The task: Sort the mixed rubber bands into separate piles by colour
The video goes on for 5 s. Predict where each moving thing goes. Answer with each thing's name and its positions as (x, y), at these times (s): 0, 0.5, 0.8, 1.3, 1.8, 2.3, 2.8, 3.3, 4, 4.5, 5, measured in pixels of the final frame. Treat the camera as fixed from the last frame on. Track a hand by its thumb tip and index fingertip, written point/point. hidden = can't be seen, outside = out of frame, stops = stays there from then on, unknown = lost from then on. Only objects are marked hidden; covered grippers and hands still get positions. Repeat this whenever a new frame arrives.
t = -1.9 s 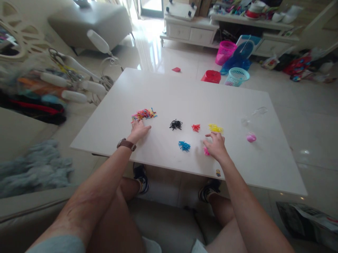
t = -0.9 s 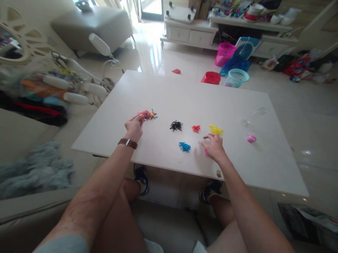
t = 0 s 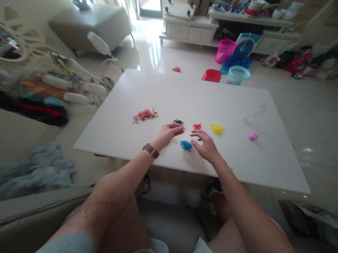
yellow rubber band: (184, 129) (188, 134) (188, 135) (188, 135) (188, 136) (188, 138) (190, 139) stops
red rubber band: (184, 129) (187, 133) (188, 134) (187, 135) (187, 136) (188, 138) (189, 140) stops
left hand: (185, 127)/(182, 127) (189, 132)/(188, 132) (189, 134)/(189, 134) (189, 134)/(188, 134) (188, 134)/(188, 133) (190, 136)/(188, 134) (192, 138)/(189, 136) stops

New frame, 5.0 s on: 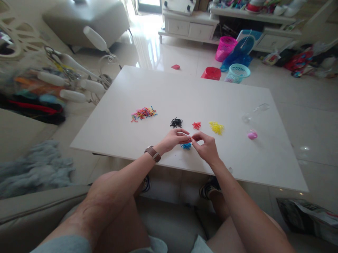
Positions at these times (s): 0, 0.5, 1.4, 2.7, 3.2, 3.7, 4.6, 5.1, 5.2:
yellow rubber band: (191, 138) (191, 139) (191, 139) (213, 131) (219, 130) hidden hidden hidden hidden
red rubber band: (190, 140) (190, 140) (190, 139) (190, 138) (190, 138) (188, 136) (187, 136) (198, 129) (199, 128)
left hand: (192, 137)/(189, 135) (192, 137)/(189, 135) (192, 137)/(189, 135) (191, 135)/(187, 133) (190, 135)/(186, 133) (190, 133)/(185, 132) stops
right hand: (192, 139)/(191, 140) (192, 139)/(191, 140) (193, 139)/(192, 140) (211, 131)/(214, 131) (218, 130)/(222, 128) (197, 134)/(197, 133) (189, 141)/(185, 138) (198, 136)/(197, 130) (198, 135)/(198, 129)

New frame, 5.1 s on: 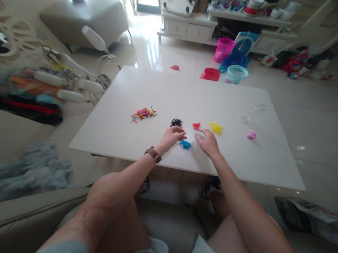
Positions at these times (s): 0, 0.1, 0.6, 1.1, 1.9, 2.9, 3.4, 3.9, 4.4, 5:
red rubber band: hidden hidden hidden hidden hidden (183, 134) (185, 137) (195, 130) (199, 128) hidden
left hand: (188, 132)/(184, 133) (187, 133)/(184, 133) (171, 127)/(171, 126) (151, 127)/(144, 122) (152, 124)/(151, 122) (183, 136)/(182, 134) stops
right hand: (198, 136)/(197, 130) (198, 136)/(197, 129) (197, 135)/(196, 129) (200, 135)/(199, 131) (199, 136)/(197, 132) (187, 141)/(183, 135) (188, 141)/(184, 137) (195, 137)/(193, 131) (195, 137)/(197, 127) (190, 143)/(188, 142)

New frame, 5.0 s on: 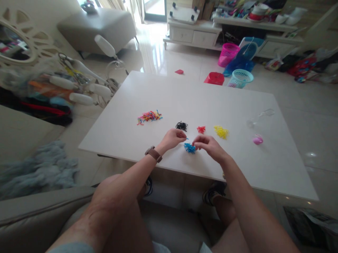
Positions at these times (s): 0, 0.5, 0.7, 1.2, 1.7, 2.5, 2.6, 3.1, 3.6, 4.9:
blue rubber band: (187, 138) (189, 140) (189, 143) (187, 146) hidden hidden hidden hidden hidden hidden
left hand: (187, 140)/(186, 139) (188, 141)/(187, 141) (187, 143)/(188, 143) (185, 147)/(188, 147) (162, 131)/(156, 125) (150, 129)/(145, 124) (149, 127)/(145, 124) (150, 128)/(145, 127) (152, 132)/(147, 128) (178, 134)/(176, 133)
right hand: (195, 146)/(193, 145) (222, 132)/(223, 123) (211, 136)/(210, 132) (203, 139)/(201, 137) (201, 141)/(198, 140) (200, 142)/(198, 141) (200, 142)/(198, 141) (199, 143)/(196, 142) (199, 143)/(196, 142) (194, 144)/(191, 143)

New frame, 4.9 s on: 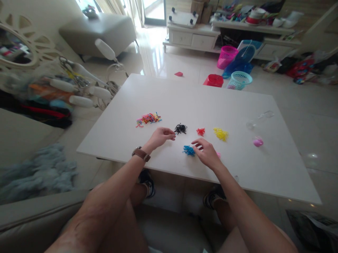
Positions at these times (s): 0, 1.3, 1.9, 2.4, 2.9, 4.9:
left hand: (177, 136)/(175, 136) (176, 136)/(175, 137) (151, 133)/(145, 126) (152, 130)/(147, 129) (152, 130)/(148, 125) (147, 127)/(147, 127)

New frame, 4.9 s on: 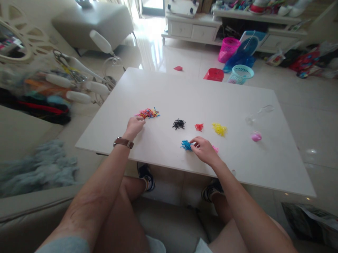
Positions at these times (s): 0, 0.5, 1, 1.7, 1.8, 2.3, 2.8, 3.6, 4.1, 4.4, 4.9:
red rubber band: (144, 120) (144, 122) (144, 124) (162, 125) (168, 128) (181, 132) (188, 137) (187, 138) (201, 131) (203, 128) (197, 127)
right hand: (192, 146)/(189, 146) (192, 146)/(189, 146) (191, 146)/(189, 147) (191, 146)/(188, 146) (190, 146)/(187, 147) (187, 140)/(187, 138) (191, 139)/(189, 138) (189, 139)/(188, 139) (201, 132)/(201, 134) (203, 128)/(204, 129) (197, 128)/(198, 128)

